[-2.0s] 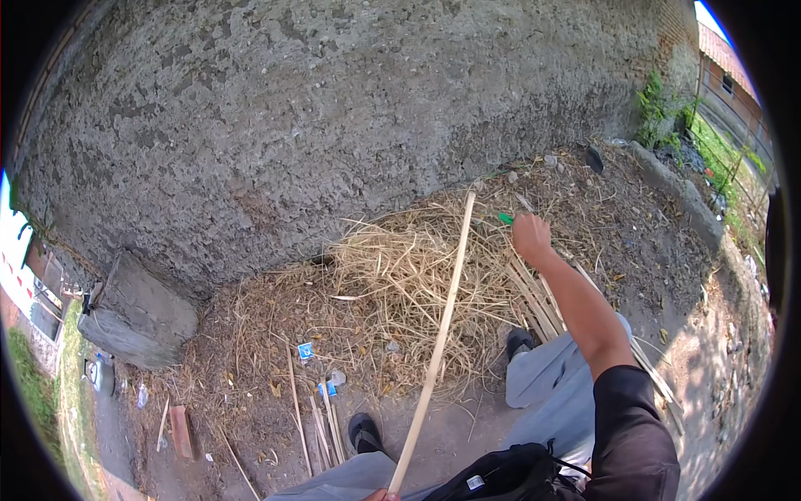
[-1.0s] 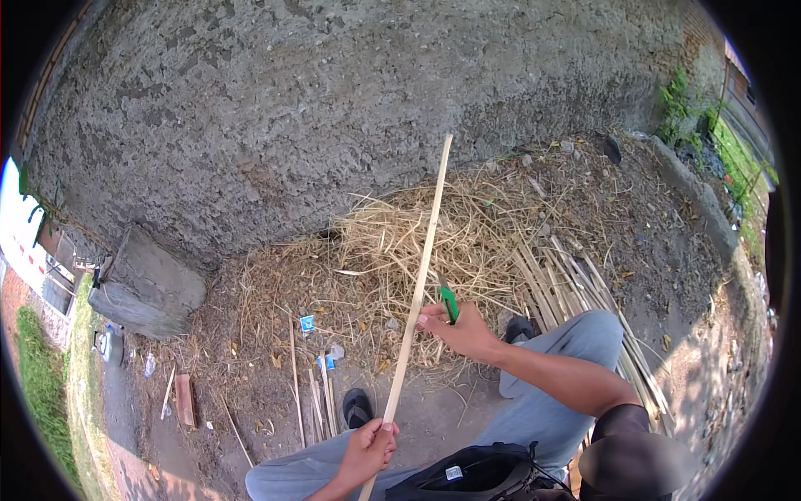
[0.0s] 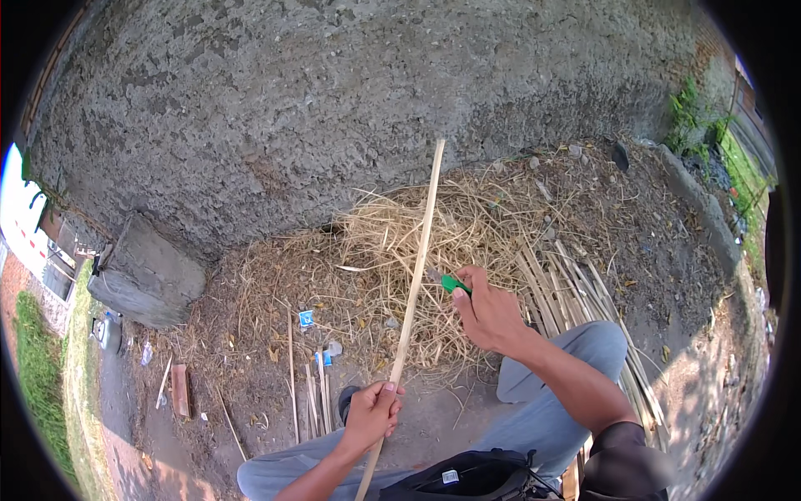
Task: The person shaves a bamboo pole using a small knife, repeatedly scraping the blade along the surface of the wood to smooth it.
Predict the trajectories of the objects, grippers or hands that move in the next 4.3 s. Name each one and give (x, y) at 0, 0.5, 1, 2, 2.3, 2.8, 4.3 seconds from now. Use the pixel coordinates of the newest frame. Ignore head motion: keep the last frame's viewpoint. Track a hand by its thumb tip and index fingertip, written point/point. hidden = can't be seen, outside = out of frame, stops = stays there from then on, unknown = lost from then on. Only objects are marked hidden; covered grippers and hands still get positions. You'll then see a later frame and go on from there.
long bamboo strip: (408, 323) (408, 338) (404, 341) (417, 352) (416, 348) (417, 342) (408, 379)
green utility knife: (454, 284) (429, 335) (416, 360) (436, 340) (438, 331) (439, 318) (525, 252)
left hand: (392, 385)/(403, 395) (390, 394)/(398, 401) (394, 393)/(395, 385) (405, 407)/(407, 395) (402, 411)/(400, 398) (403, 415)/(402, 404) outside/(348, 490)
right hand: (458, 293)/(466, 274) (433, 344)/(436, 333) (416, 369)/(422, 361) (433, 349)/(443, 343) (437, 337)/(443, 329) (441, 321)/(449, 316) (510, 251)/(516, 256)

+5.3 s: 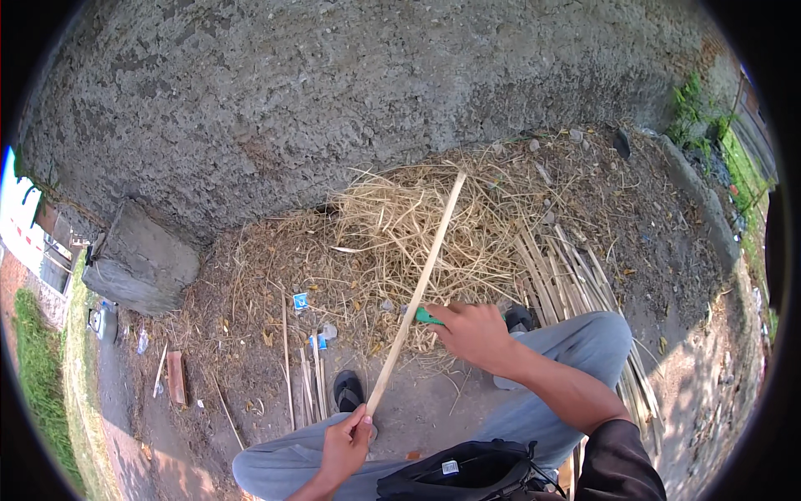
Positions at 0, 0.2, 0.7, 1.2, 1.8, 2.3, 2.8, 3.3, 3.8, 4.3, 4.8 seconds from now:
long bamboo strip: (403, 329) (385, 337) (394, 326) (395, 330) (392, 335) (394, 339) (401, 343) (432, 337) (425, 328) (428, 326) (387, 331)
green utility knife: (427, 317) (433, 314) (404, 343) (406, 347) (403, 358) (408, 351) (422, 313) (490, 229) (478, 220) (485, 214) (497, 216)
left hand: (369, 420)/(368, 407) (363, 411)/(362, 399) (375, 393)/(378, 383) (384, 394)/(382, 390) (384, 399)/(388, 399) (390, 404)/(392, 406) (395, 419)/(396, 420) (381, 436)/(383, 437) (381, 433)/(381, 429) (377, 440)/(378, 439) (352, 421)/(364, 426)
right hand: (438, 330)/(434, 310) (442, 326)/(436, 307) (412, 353)/(407, 335) (405, 355)/(406, 341) (403, 365)/(404, 353) (408, 355)/(411, 343) (425, 311)/(430, 302) (488, 235)/(492, 231) (474, 223)/(481, 219) (498, 215)/(502, 212) (499, 223)/(502, 228)

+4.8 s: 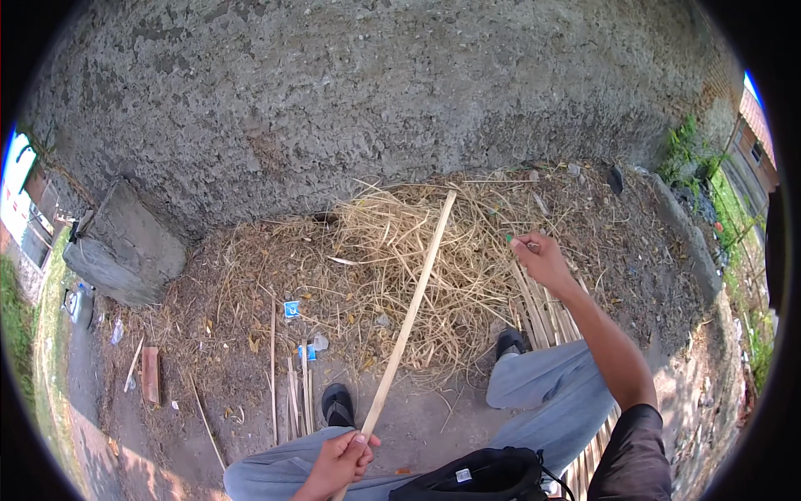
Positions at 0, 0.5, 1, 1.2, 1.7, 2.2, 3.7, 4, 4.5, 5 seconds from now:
long bamboo strip: (400, 344) (414, 336) (405, 347) (404, 346) (403, 348) (410, 348) (437, 342) (379, 337) (398, 353) (391, 357)
green utility knife: (512, 239) (433, 360) (422, 370) (418, 374) (421, 368) (432, 334) (493, 232) (500, 249) (516, 292) (512, 282)
left hand: (360, 435)/(371, 440) (388, 410)/(400, 416) (386, 406)/(394, 423) (386, 403)/(395, 424) (392, 409)/(395, 423) (397, 414)/(398, 429) (387, 449)/(382, 455) (345, 443)/(350, 459) (342, 426)/(362, 452) (325, 388)/(327, 418)
right hand: (514, 246)/(515, 251) (431, 369)/(437, 359) (421, 378)/(425, 367) (418, 382)/(423, 372) (420, 375)/(423, 364) (431, 334)/(436, 324) (502, 237)/(507, 237) (537, 250)/(543, 252) (496, 281)/(486, 292) (496, 264)/(498, 271)

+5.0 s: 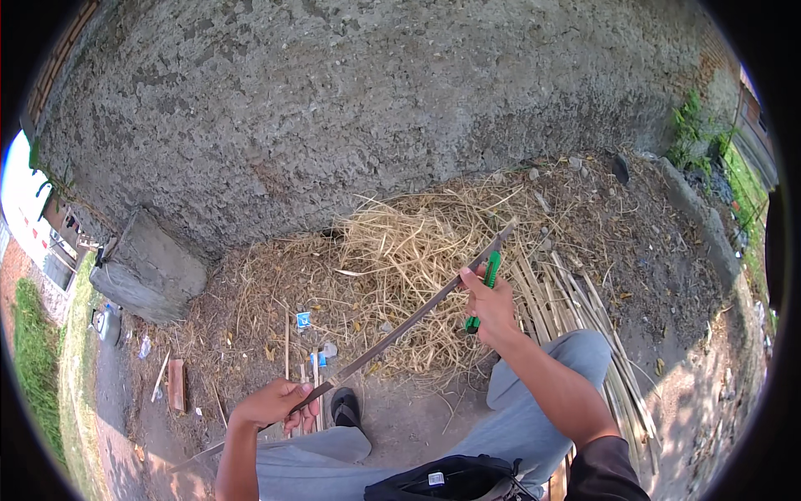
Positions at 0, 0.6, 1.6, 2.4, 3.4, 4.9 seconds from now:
long bamboo strip: (365, 358) (352, 348) (345, 346) (322, 357) (319, 360) (446, 240)
green utility knife: (484, 286) (492, 297) (493, 297) (457, 321) (442, 338) (438, 336)
left hand: (310, 384)/(313, 412) (312, 373)/(304, 363) (305, 371)/(297, 359) (304, 371)/(296, 362) (310, 371)/(302, 361) (406, 385)/(418, 392)
right hand: (466, 269)/(470, 275) (469, 285)/(472, 294) (472, 291)/(468, 288) (468, 318)/(452, 302) (445, 330)/(429, 318) (424, 325)/(410, 335)

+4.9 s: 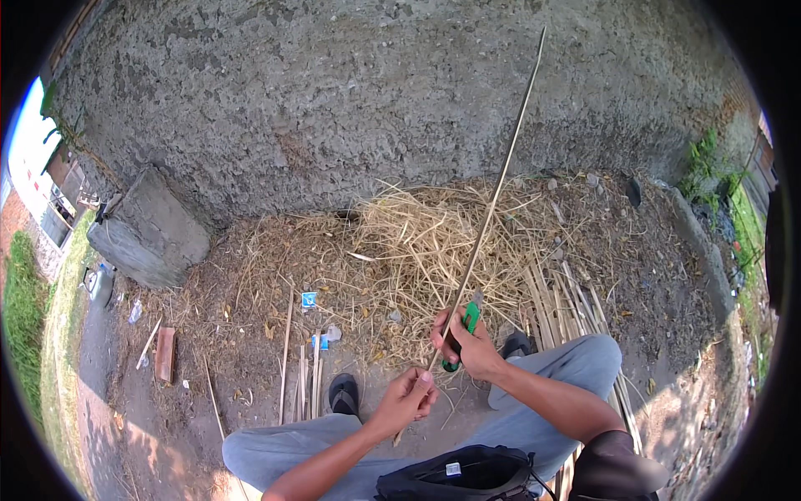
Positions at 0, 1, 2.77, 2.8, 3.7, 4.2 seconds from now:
long bamboo strip: (483, 232) (458, 253) (454, 248) (454, 247) (476, 216) (456, 216)
green utility knife: (466, 327) (447, 381) (449, 318) (449, 317) (520, 262) (470, 284)
left hand: (428, 375)/(436, 383) (410, 391)/(427, 404) (405, 396)/(414, 409) (405, 396)/(415, 409) (392, 408)/(396, 414) (388, 395)/(391, 396)
right hand: (453, 314)/(437, 323) (449, 386)/(446, 364) (447, 324)/(452, 314) (449, 318)/(455, 309) (525, 230)/(504, 238) (445, 289)/(441, 280)

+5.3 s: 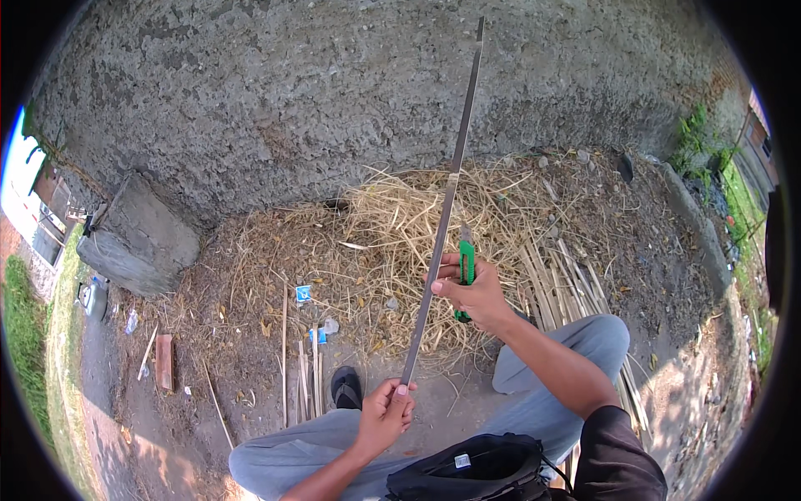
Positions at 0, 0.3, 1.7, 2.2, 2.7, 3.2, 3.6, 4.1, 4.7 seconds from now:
long bamboo strip: (447, 207) (447, 205) (472, 223) (476, 228) (475, 231) (470, 236) (463, 234) (471, 231) (470, 237)
green utility knife: (466, 269) (465, 271) (453, 388) (428, 423) (466, 339) (494, 224) (497, 252) (428, 397) (480, 284)
right hand: (433, 286)/(437, 262) (432, 285)/(437, 262) (450, 396)/(449, 359) (433, 436)/(433, 408) (461, 352)/(469, 333) (492, 222)/(498, 224) (489, 230)/(477, 249) (432, 408)/(438, 386) (476, 287)/(486, 282)

